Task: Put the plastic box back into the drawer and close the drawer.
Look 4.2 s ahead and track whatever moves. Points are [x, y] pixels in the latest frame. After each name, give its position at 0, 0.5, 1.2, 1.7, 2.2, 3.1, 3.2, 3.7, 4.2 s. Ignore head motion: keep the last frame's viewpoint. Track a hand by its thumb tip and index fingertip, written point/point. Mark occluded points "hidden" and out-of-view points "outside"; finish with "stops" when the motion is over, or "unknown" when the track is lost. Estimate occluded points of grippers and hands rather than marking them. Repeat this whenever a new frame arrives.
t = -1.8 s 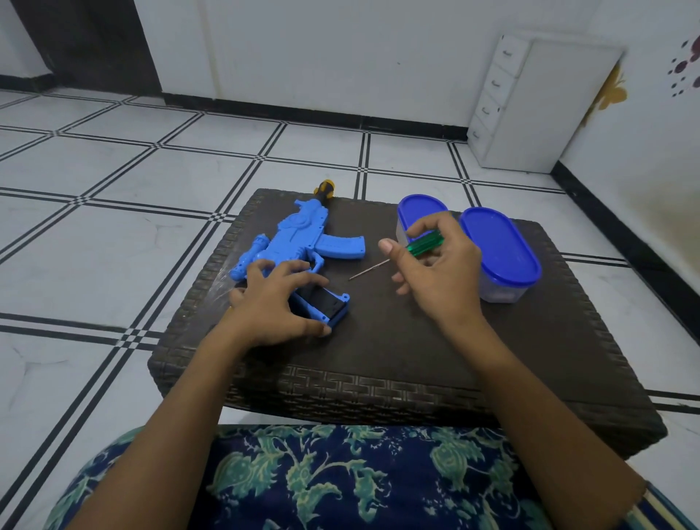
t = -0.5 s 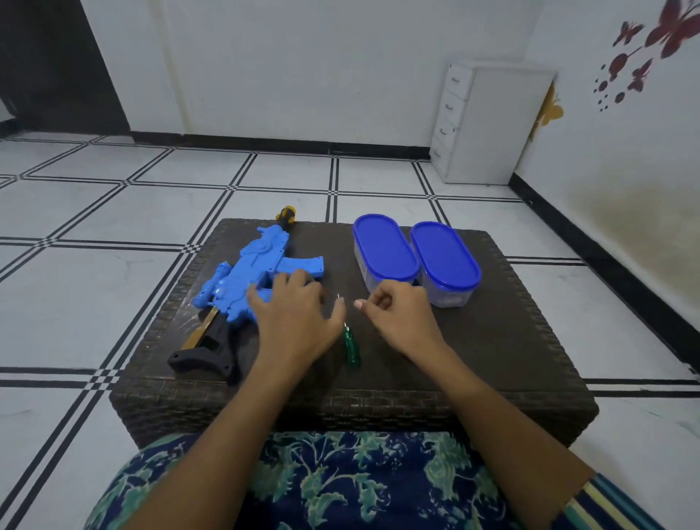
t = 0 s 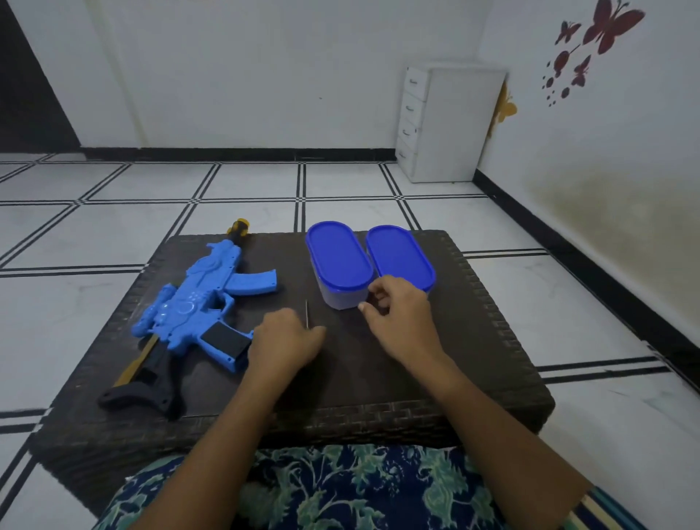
green-handled screwdriver: [307, 320] [308, 314] [298, 298] [303, 294] [304, 294] [301, 288] [300, 288] [306, 289] [283, 253]
oval plastic box with blue lid: [339, 262] [339, 260] [337, 270] [349, 295] [347, 295] [344, 293] [343, 291] [349, 290] [324, 253]
oval plastic box with blue lid: [400, 260] [400, 260] [400, 260] [400, 260] [400, 264] [401, 281] [400, 280] [407, 280] [380, 236]
left hand: [321, 325]/[295, 336] [312, 308]/[311, 307] [330, 262]/[327, 283] [351, 273]/[328, 294] [349, 276]/[328, 293] [347, 278]/[337, 289] [346, 277]/[337, 286] [346, 277]/[337, 289] [320, 241]/[311, 262]
right hand: [362, 302]/[370, 293] [345, 296]/[350, 266] [351, 299]/[340, 284] [390, 271]/[396, 262] [424, 267]/[418, 284] [424, 298]/[423, 291] [421, 299]/[426, 294] [416, 281]/[419, 277] [396, 252]/[395, 238]

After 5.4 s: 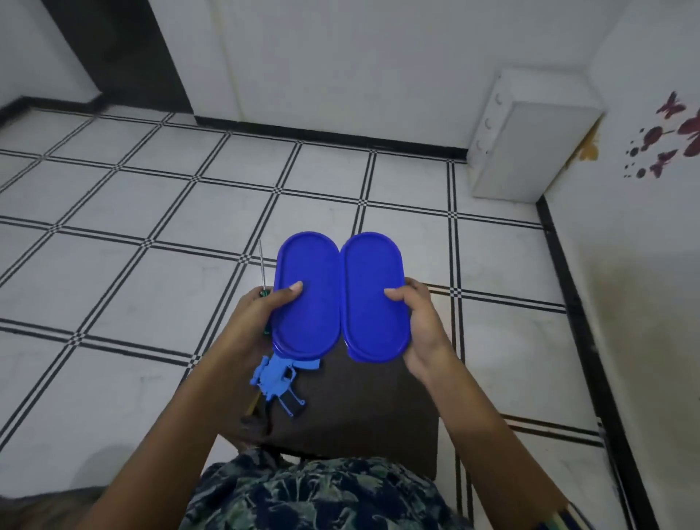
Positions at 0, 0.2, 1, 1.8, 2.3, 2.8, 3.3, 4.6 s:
green-handled screwdriver: [265, 290] [227, 280] [27, 199] [137, 79] [240, 36] [346, 12] [422, 8] [482, 63]
oval plastic box with blue lid: [307, 295] [267, 286] [61, 211] [156, 91] [252, 47] [354, 22] [429, 18] [482, 73]
oval plastic box with blue lid: [374, 296] [336, 285] [128, 227] [197, 109] [281, 64] [375, 39] [446, 30] [491, 81]
left hand: [306, 285]/[303, 292] [264, 276]/[273, 284] [49, 198]/[73, 210] [151, 77]/[161, 95] [249, 32]/[257, 52] [355, 10]/[359, 24] [431, 7]/[431, 20] [489, 63]/[483, 79]
right hand: [380, 293]/[386, 284] [342, 279]/[349, 273] [119, 218]/[146, 224] [190, 95]/[210, 110] [278, 52]/[289, 69] [375, 27]/[381, 44] [452, 16]/[452, 35] [494, 77]/[497, 86]

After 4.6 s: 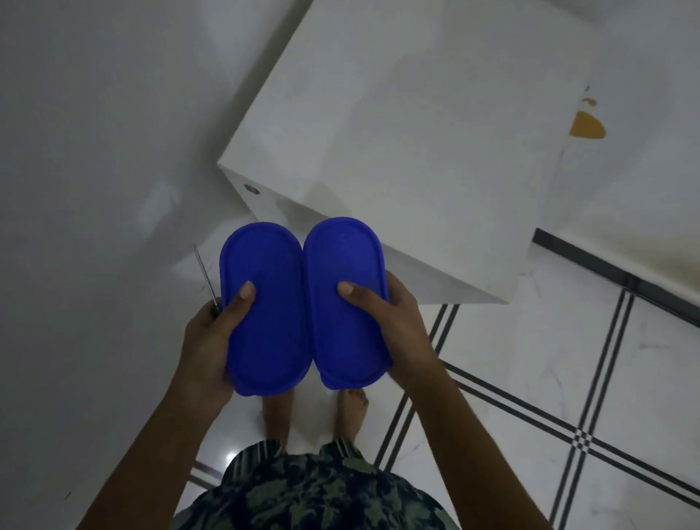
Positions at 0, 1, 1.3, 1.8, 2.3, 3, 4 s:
green-handled screwdriver: [215, 303] [173, 273] [154, 241] [268, 244] [287, 257] [258, 242] hidden
oval plastic box with blue lid: [266, 308] [233, 286] [201, 278] [306, 279] [323, 276] [323, 274] hidden
oval plastic box with blue lid: [347, 303] [332, 359] [337, 384] [376, 297] [382, 307] [382, 302] hidden
white drawer with metal handle: [394, 266] [345, 277] [344, 291] [317, 332] [317, 332] [316, 332] [363, 247]
left hand: [260, 287]/[264, 284] [220, 261]/[229, 264] [196, 251]/[216, 254] [305, 258]/[302, 263] [324, 268]/[306, 268] [314, 331]/[303, 288] [345, 226]/[343, 200]
right hand: [340, 290]/[351, 268] [304, 349]/[323, 295] [334, 347]/[323, 335] [391, 285]/[381, 286] [406, 298]/[403, 293] [340, 348]/[385, 318] [390, 246]/[428, 219]

